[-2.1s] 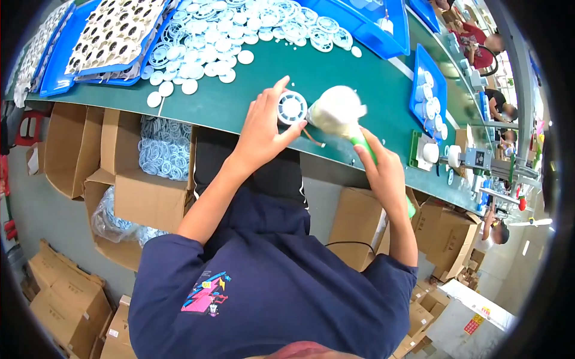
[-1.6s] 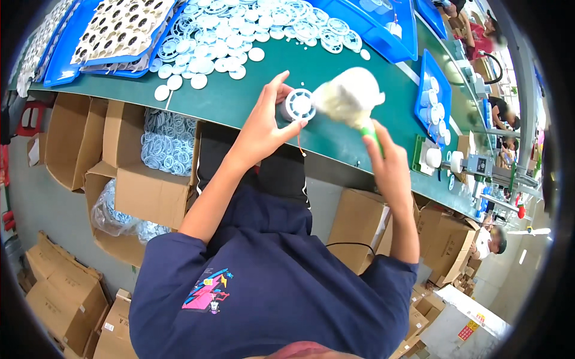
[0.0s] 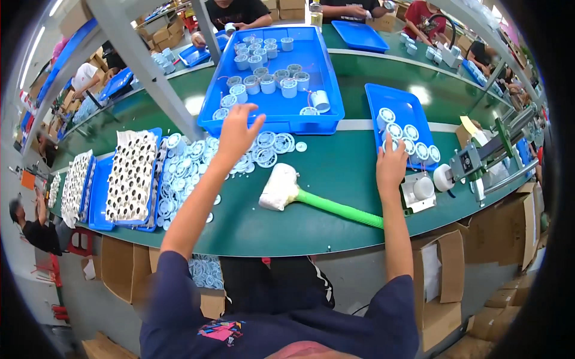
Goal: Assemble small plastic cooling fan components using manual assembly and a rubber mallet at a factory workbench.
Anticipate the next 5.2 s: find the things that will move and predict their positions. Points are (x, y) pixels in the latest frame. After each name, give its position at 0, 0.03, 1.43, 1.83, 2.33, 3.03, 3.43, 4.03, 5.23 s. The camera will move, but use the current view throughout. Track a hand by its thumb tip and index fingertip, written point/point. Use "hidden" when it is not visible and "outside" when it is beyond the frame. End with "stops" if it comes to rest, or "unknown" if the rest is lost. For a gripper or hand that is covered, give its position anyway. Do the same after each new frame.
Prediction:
light blue cylindrical fan housing: hidden hidden hidden hidden hidden (209, 229) (217, 227) (254, 225) (223, 241)
light blue cylindrical fan housing: hidden hidden hidden (260, 84) (218, 235) (221, 243) (228, 242) (265, 229) (265, 229)
light blue cylindrical fan housing: hidden hidden hidden (270, 69) (226, 210) (250, 208) stops
bunch of light blue fan housings: (289, 81) (289, 81) (289, 87) (292, 96) (274, 76) (244, 189) (263, 189) (273, 177) (273, 177)
left hand: (266, 124)/(259, 112) (266, 114)/(258, 104) (263, 95)/(267, 90) (258, 82)/(262, 69) (216, 229)/(222, 212) (240, 249)/(212, 226) (246, 250)/(218, 228) (264, 237)/(237, 217) (236, 246)/(217, 230)
right hand: (382, 149)/(390, 134) (381, 148)/(390, 133) (295, 88)/(287, 78) (298, 95)/(292, 87) (286, 87)/(275, 70) (266, 188)/(245, 181) (287, 184)/(268, 182) (235, 190)/(219, 185) (232, 239)/(226, 234)

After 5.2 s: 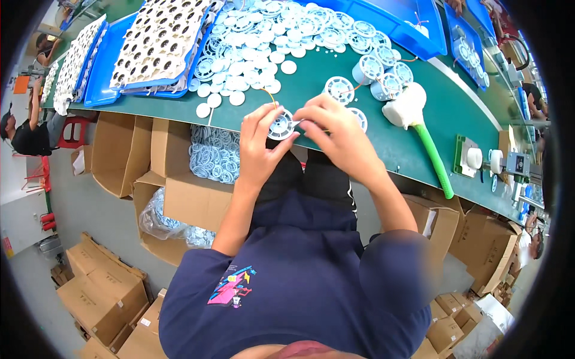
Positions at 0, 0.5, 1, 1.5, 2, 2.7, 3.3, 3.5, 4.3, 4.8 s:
light blue cylindrical fan housing: (280, 125) (277, 123) (284, 120) (289, 120) (293, 119) stops
small pale plastic disc: (295, 123) (278, 121) (284, 119) (289, 119) (294, 118) stops
light blue slotted ring cover: hidden hidden hidden hidden (327, 39) (292, 116) stops
left hand: (293, 135)/(279, 108) (289, 140)/(274, 106) (295, 135)/(277, 107) (300, 134)/(280, 106) (306, 131)/(282, 107) stops
right hand: (307, 123)/(300, 116) (282, 120)/(279, 108) (315, 32)/(307, 19) (305, 32)/(311, 25) (324, 41)/(330, 39) (289, 133)/(311, 98) (282, 131)/(310, 110) (277, 128)/(308, 110) (278, 131)/(312, 118) (278, 130)/(312, 120)

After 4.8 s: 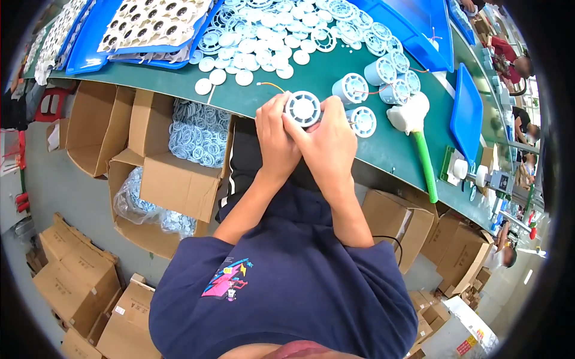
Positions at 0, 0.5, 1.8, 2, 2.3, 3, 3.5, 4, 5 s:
green-handled mallet with wrapped head: (418, 132) (417, 130) (387, 79) (382, 66) (376, 59) (367, 68) (423, 133) stops
light blue cylindrical fan housing: (303, 109) (302, 95) (303, 90) (302, 88) (307, 91) (303, 88) (378, 124) (477, 122) (466, 115)
light blue cylindrical fan housing: (361, 122) (361, 122) (361, 122) (361, 122) (361, 122) (361, 122) (361, 122) (361, 122) (305, 101)
small pale plastic disc: (303, 108) (304, 93) (307, 87) (305, 86) (312, 90) (304, 86) (374, 121) (474, 120) hidden
light blue slotted ring cover: (303, 108) (303, 94) (305, 88) (303, 87) (309, 90) (304, 87) (383, 123) (479, 121) (471, 115)
left hand: (312, 120)/(286, 94) (315, 113)/(292, 81) (309, 104)/(286, 61) (307, 103)/(284, 60) (311, 109)/(286, 61) (308, 105)/(275, 58) (373, 140)/(367, 96) (366, 140)/(360, 102) (313, 117)/(291, 86)
right hand: (285, 118)/(321, 111) (412, 131)/(424, 121) (368, 84)/(369, 79) (371, 66)/(369, 67) (365, 56)/(360, 64) (352, 79)/(366, 58) (410, 138)/(433, 134) (467, 112)/(477, 118) (301, 57)/(298, 49)

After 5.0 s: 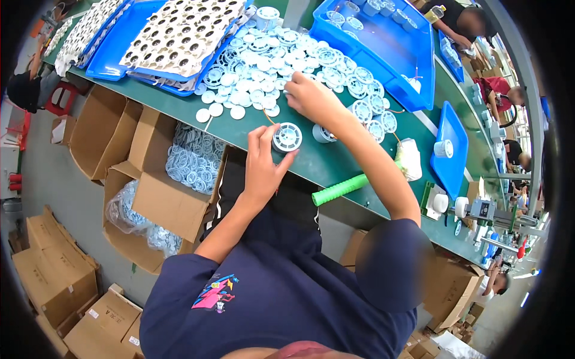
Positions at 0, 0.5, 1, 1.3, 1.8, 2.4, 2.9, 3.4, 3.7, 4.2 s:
light blue slotted ring cover: (310, 85) (310, 85) (310, 85) (310, 85) (312, 83) (303, 109) (294, 134) stops
right hand: (289, 99)/(288, 91) (289, 128)/(284, 123) (292, 133)/(293, 134) (297, 124)/(299, 120) (312, 91)/(320, 82) (312, 107)/(306, 100) (287, 152)/(296, 121) (283, 151)/(293, 121) (283, 152)/(295, 123) (283, 153)/(299, 125)

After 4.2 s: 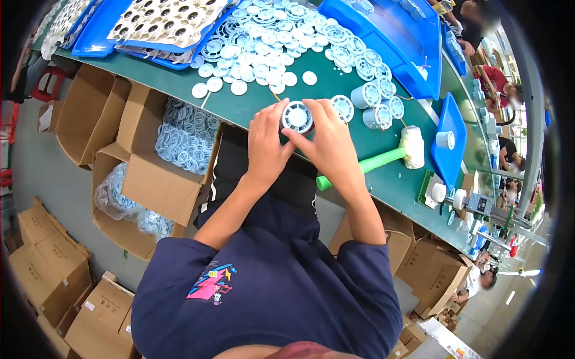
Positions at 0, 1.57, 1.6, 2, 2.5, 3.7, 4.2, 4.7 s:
green-handled mallet with wrapped head: (400, 153) (344, 129) (348, 127) (365, 121) (357, 108) (406, 162) stops
light blue cylindrical fan housing: (296, 118) (290, 116) (292, 115) (294, 114) (292, 114) (340, 116) (450, 152) (447, 142)
light blue cylindrical fan housing: (341, 109) (341, 109) (341, 109) (341, 109) (341, 109) (341, 109) (341, 109) (317, 127)
small pale plastic disc: (297, 117) (292, 115) (293, 114) (295, 114) (293, 113) (342, 114) (452, 152) hidden
light blue slotted ring cover: (297, 117) (292, 115) (293, 114) (295, 114) (294, 114) (345, 114) (453, 153) (451, 142)
left hand: (297, 134)/(285, 101) (293, 134)/(280, 92) (292, 133)/(278, 91) (289, 128)/(276, 87) (293, 132)/(276, 82) (341, 137)/(333, 90) (333, 130)/(348, 93) (310, 146)/(306, 107)
right hand: (287, 133)/(305, 104) (357, 126)/(345, 129) (352, 125)/(342, 130) (348, 128)/(341, 134) (349, 115)/(340, 119) (400, 160)/(419, 163) (442, 146)/(455, 152) (391, 114)/(392, 102)

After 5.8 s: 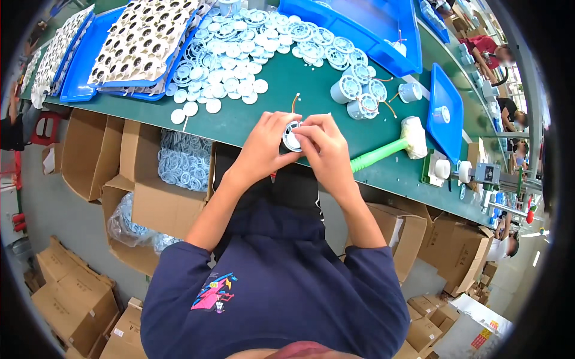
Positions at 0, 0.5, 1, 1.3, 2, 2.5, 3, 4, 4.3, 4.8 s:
green-handled mallet with wrapped head: (402, 144) (402, 144) (402, 144) (402, 144) (402, 144) (402, 144) (402, 144) (405, 145) (426, 173) (352, 131)
light blue cylindrical fan housing: (294, 136) (299, 137) (277, 135) (277, 136) (281, 132) (280, 133) (281, 133) (287, 129) (290, 128) (288, 125)
small pale plastic disc: (294, 139) (298, 138) (277, 137) (277, 137) (280, 131) (280, 132) (281, 132) (287, 129) (291, 128) (291, 125)
light blue slotted ring cover: hidden (315, 41) (306, 123) (307, 123) (282, 130) (282, 131) (283, 131) (289, 129) stops
left hand: (300, 152)/(300, 117) (304, 152)/(298, 120) (286, 150)/(274, 117) (286, 149)/(272, 117) (284, 140)/(272, 119) (284, 138)/(271, 120) (287, 142)/(271, 119) (297, 148)/(283, 115) (292, 147)/(287, 112) (287, 143)/(271, 100)
right hand: (300, 138)/(300, 130) (307, 48)/(315, 44) (299, 135)/(314, 111) (296, 132)/(311, 109) (270, 139)/(286, 114) (268, 140)/(285, 115) (270, 140)/(285, 115) (395, 144)/(422, 145) (408, 159)/(407, 163) (342, 137)/(351, 122)

